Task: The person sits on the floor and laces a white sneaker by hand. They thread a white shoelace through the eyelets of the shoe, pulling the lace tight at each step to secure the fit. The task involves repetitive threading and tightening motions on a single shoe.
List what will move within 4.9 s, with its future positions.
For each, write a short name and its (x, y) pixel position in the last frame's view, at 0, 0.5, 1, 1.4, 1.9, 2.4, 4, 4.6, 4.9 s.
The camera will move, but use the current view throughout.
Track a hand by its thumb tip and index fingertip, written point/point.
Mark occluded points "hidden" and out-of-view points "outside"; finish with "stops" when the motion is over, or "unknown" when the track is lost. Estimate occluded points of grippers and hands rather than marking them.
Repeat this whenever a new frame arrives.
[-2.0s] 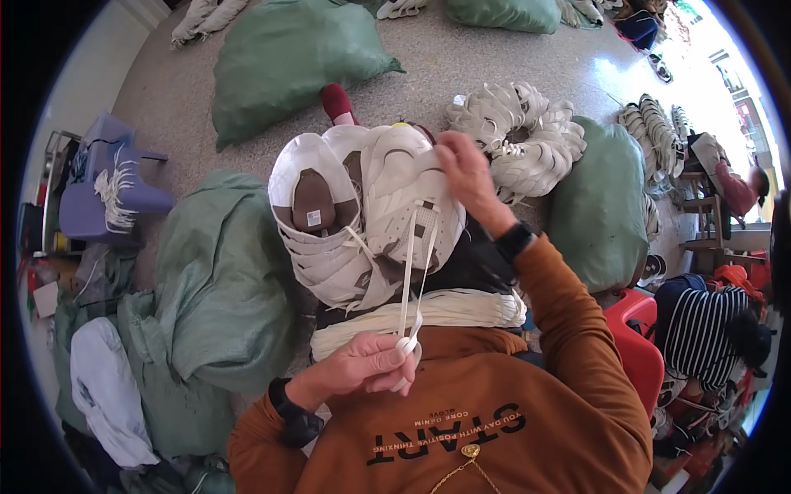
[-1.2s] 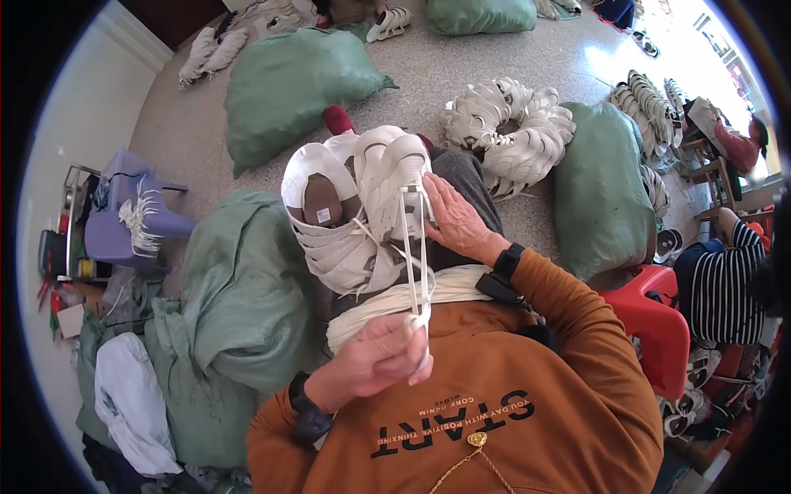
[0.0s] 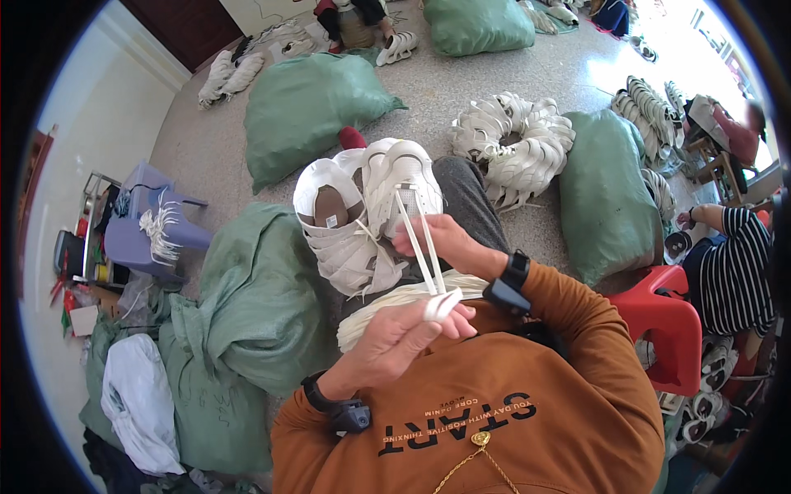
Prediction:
white shoelace: (428, 266) (386, 243) (414, 220) (414, 218) (417, 216) (417, 217) (420, 212) (475, 192) (456, 205)
left hand: (439, 324)/(457, 333) (346, 234)/(341, 224) (411, 199)/(407, 203) (394, 202)/(389, 209) (409, 197)/(407, 196) (408, 190)/(403, 190) (403, 191)/(394, 195) (398, 197)/(386, 204) (378, 208)/(371, 213)
right hand: (407, 222)/(398, 233) (419, 225)/(409, 225) (429, 231)/(420, 238) (446, 229)/(437, 235) (437, 228)/(430, 232) (437, 229)/(429, 234) (440, 224)/(429, 228) (575, 178)/(573, 196) (639, 203)/(635, 216)

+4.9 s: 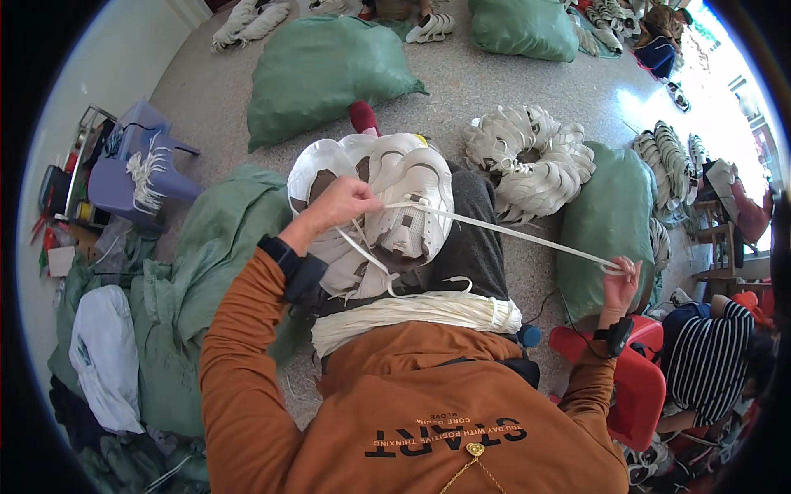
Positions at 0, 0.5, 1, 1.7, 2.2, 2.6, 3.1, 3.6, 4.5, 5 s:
white shoelace: (463, 220) (439, 223) (378, 208) (381, 206) (382, 205) (357, 215) (412, 210) (421, 216) (397, 206) (394, 208)
left hand: (381, 206)/(372, 209) (365, 214)/(360, 208) (434, 237)/(425, 212) (438, 236)/(433, 212) (429, 220)/(440, 215) (275, 233)/(283, 228) (399, 229)/(400, 216) (409, 200)/(410, 194) (358, 259)/(367, 257) (374, 279)/(369, 260)
right hand: (643, 262)/(636, 274) (602, 246)/(598, 243) (447, 213)/(448, 215) (448, 213)/(449, 210) (440, 221)/(452, 223) (443, 220)/(451, 212) (438, 211)/(444, 204) (443, 225)/(444, 224) (439, 229)/(444, 218) (437, 232)/(443, 208)

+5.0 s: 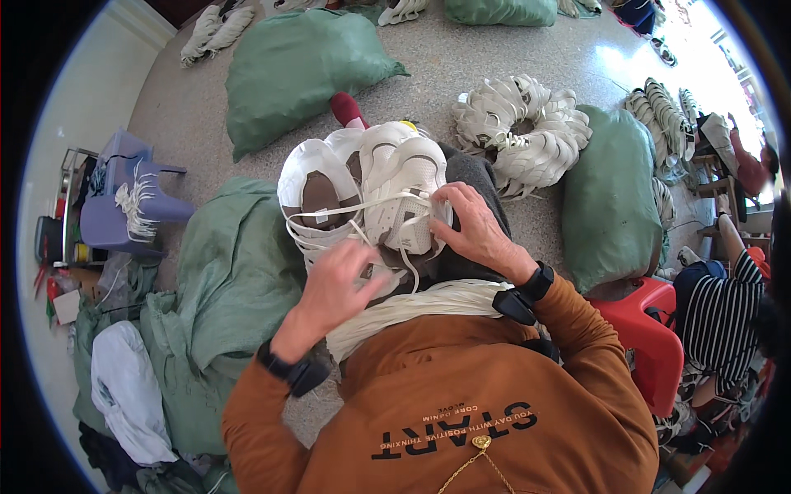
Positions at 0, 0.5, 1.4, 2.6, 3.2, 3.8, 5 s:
white shoelace: (389, 206) (419, 205) (405, 199) (435, 192) (425, 193) (410, 191) (440, 213)
left hand: (379, 282)/(371, 263) (406, 211)/(408, 204) (376, 225)/(378, 211) (393, 193)/(393, 192) (391, 191)/(389, 190) (394, 211)/(394, 194) (407, 196)/(408, 183)
right hand: (438, 224)/(441, 198) (448, 221)/(439, 200) (430, 185)/(433, 180) (525, 200)/(524, 187) (442, 220)/(430, 207) (421, 213)/(419, 207) (511, 216)/(512, 212)

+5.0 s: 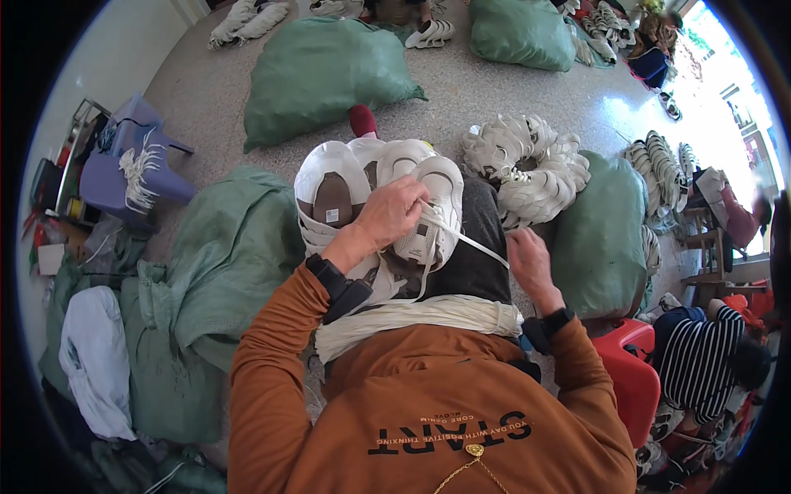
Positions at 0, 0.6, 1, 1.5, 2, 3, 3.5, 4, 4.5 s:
white shoelace: (447, 230) (431, 217) (431, 218) (434, 222) (432, 226) (429, 229) stops
left hand: (420, 208)/(424, 196) (417, 209)/(420, 200) (427, 217)/(426, 208) (415, 224)/(424, 218) (414, 213)/(421, 205) (426, 216)/(410, 222) (425, 215)/(418, 220) (425, 214)/(418, 220) (417, 220)/(410, 222)
right hand: (511, 242)/(512, 239) (443, 229)/(456, 231) (441, 231)/(455, 233) stops

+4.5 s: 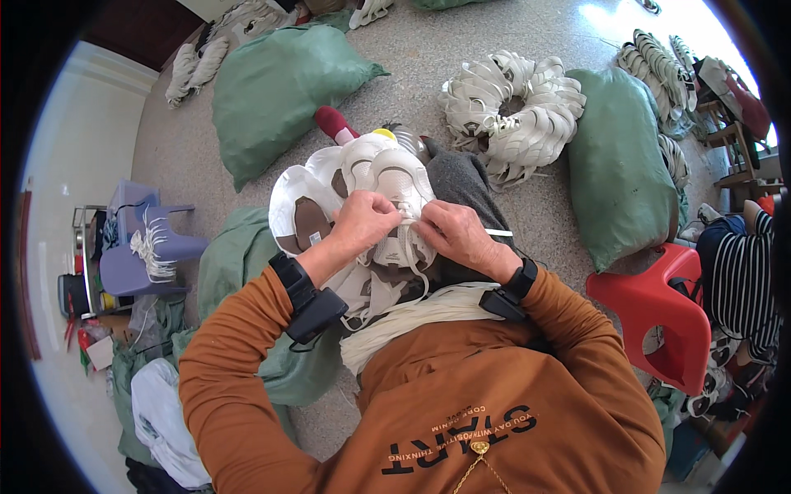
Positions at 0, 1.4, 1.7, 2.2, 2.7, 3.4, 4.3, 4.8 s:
white shoelace: (407, 225) (423, 224) (415, 223) (433, 210) (435, 207) (394, 267) (381, 221) (386, 219)
left hand: (396, 217)/(390, 221) (391, 222)/(383, 214) (396, 207)/(384, 204) (413, 242)/(406, 229) (406, 229)/(406, 221) (387, 230)/(392, 221) (262, 227)/(269, 220) (186, 263)/(187, 262)
right hand: (417, 229)/(432, 224) (485, 236)/(496, 234) (446, 232)/(450, 230) (492, 188)/(456, 198) (490, 188)/(477, 223) (408, 335)/(412, 337) (496, 252)/(493, 273) (652, 179)/(646, 186)

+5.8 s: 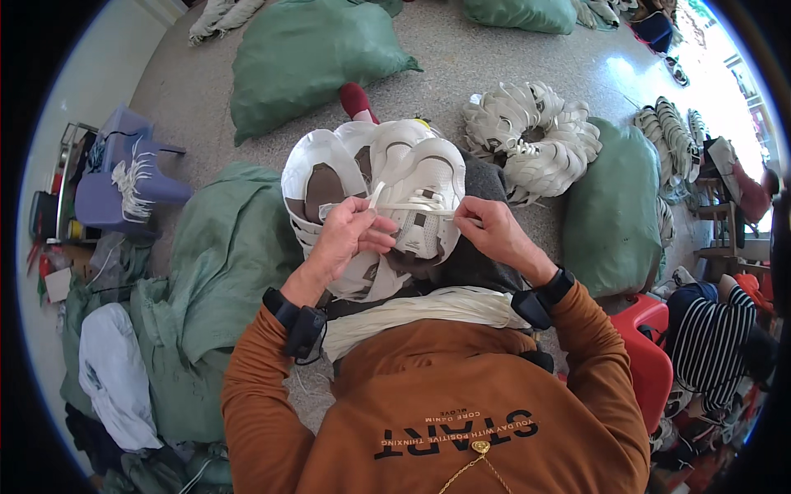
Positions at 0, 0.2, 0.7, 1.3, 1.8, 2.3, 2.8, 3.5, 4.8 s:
white shoelace: (418, 209) (418, 208) (418, 207) (421, 208) (424, 204) (417, 201) (396, 208) (425, 215) (437, 204)
left hand: (376, 207)/(379, 209) (381, 207)/(382, 212) (396, 202)/(395, 204) (395, 219)/(395, 207) (434, 226)/(441, 219) (439, 226)/(442, 228) (354, 241)/(357, 234) (415, 211)/(420, 201) (406, 195)/(397, 179)
right hand: (461, 221)/(463, 221) (459, 217)/(461, 216) (452, 225)/(455, 221) (455, 228)/(455, 222) (453, 224)/(456, 220) (450, 230)/(456, 209) (448, 203)/(452, 194) (448, 242)/(450, 240) (471, 208)/(473, 206)

